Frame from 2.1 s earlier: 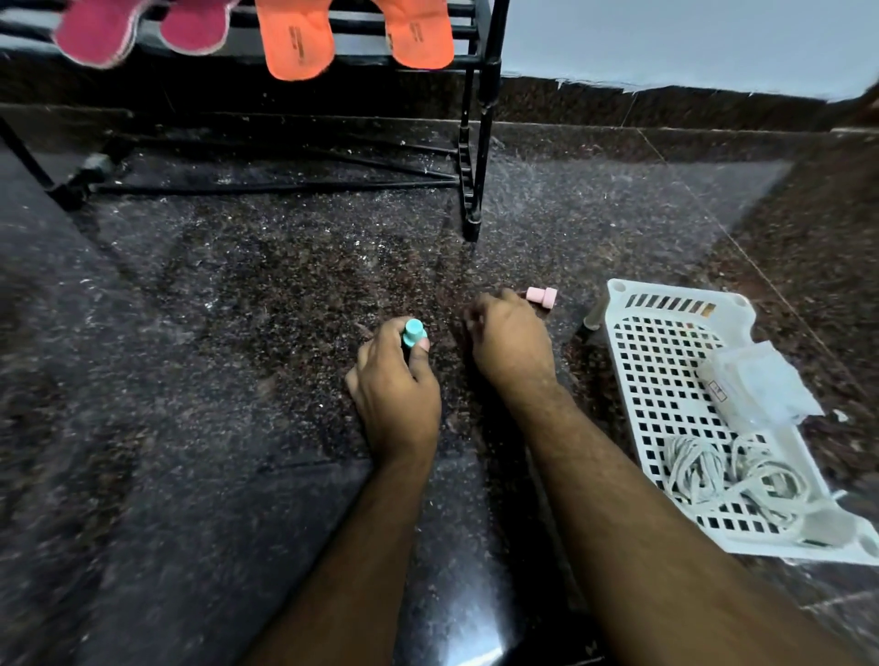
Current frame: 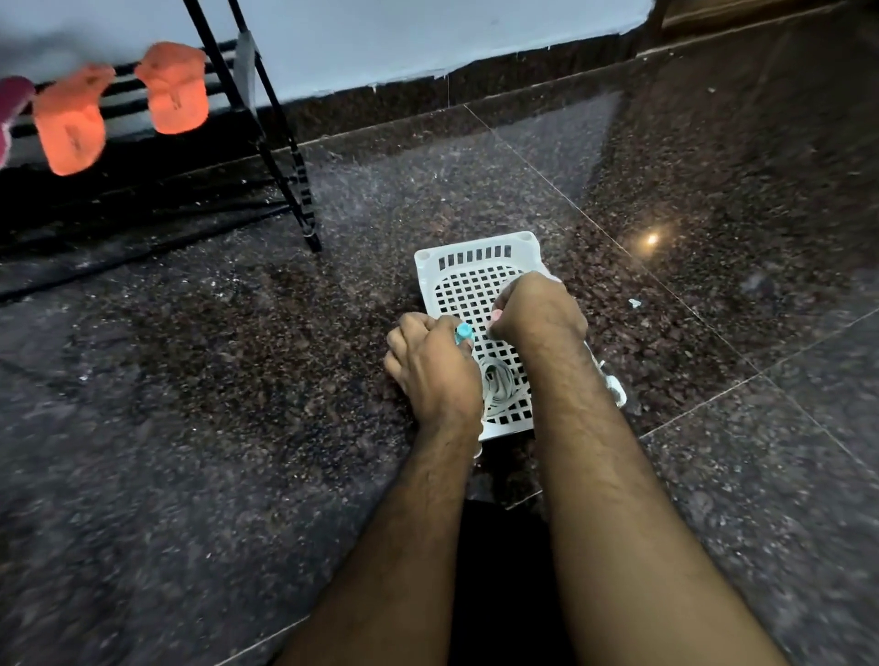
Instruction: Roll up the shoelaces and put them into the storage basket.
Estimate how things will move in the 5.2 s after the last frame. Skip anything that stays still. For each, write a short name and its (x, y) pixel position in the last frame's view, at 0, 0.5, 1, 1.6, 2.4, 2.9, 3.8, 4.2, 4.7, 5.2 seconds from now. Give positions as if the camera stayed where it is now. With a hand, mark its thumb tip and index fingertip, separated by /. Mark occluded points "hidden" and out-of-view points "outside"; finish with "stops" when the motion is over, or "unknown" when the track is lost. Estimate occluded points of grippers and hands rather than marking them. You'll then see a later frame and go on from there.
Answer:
teal small bottle: (463, 332) (460, 332) (464, 341) (464, 341) (457, 333) (339, 171) stops
cream small bottle: hidden hidden (503, 260) (473, 300) (466, 301) (345, 158) stops
white plastic storage basket: (501, 334) (501, 334) (501, 334) (501, 334) (501, 334) (510, 332) (465, 262) (426, 214) (375, 169) (366, 158)
left hand: (464, 339)/(454, 319) (463, 336)/(444, 310) (493, 332)/(455, 301) (469, 341)/(454, 329) (463, 367)/(445, 339) (521, 436)/(519, 397) (469, 373)/(446, 319) (437, 311)/(406, 264) (389, 242)/(367, 203) (383, 231)/(354, 204)

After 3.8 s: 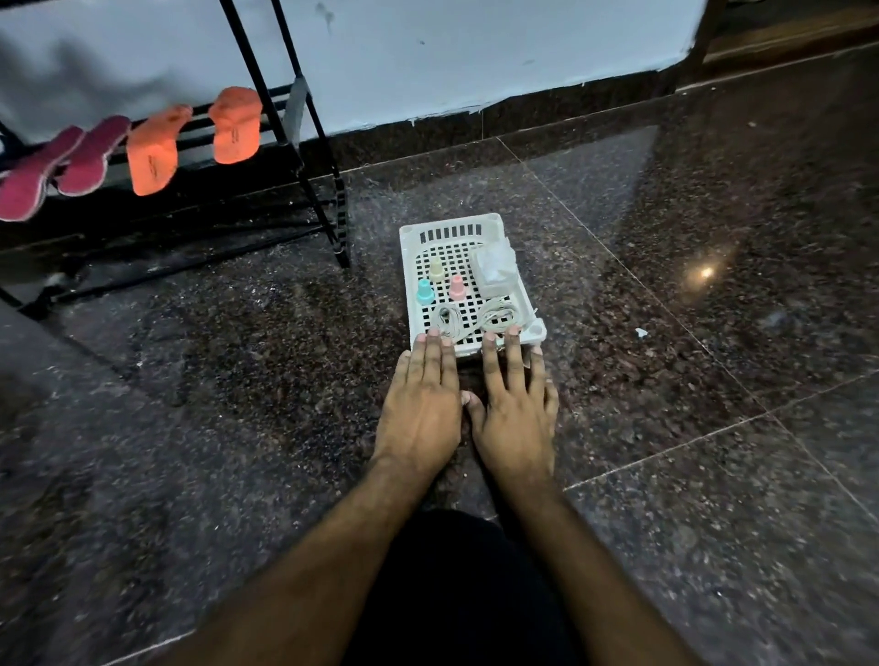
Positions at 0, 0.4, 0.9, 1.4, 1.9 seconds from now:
white plastic storage basket: (466, 283) (438, 238) (398, 196) (393, 186) (390, 186)
left hand: (461, 385)/(444, 333) (442, 327)/(416, 282) (407, 262)/(390, 226) (404, 252)/(380, 227) (405, 258)/(385, 235)
right hand: (466, 391)/(497, 338) (447, 334)/(462, 280) (414, 262)/(425, 220) (410, 255)/(416, 216) (404, 258)/(416, 221)

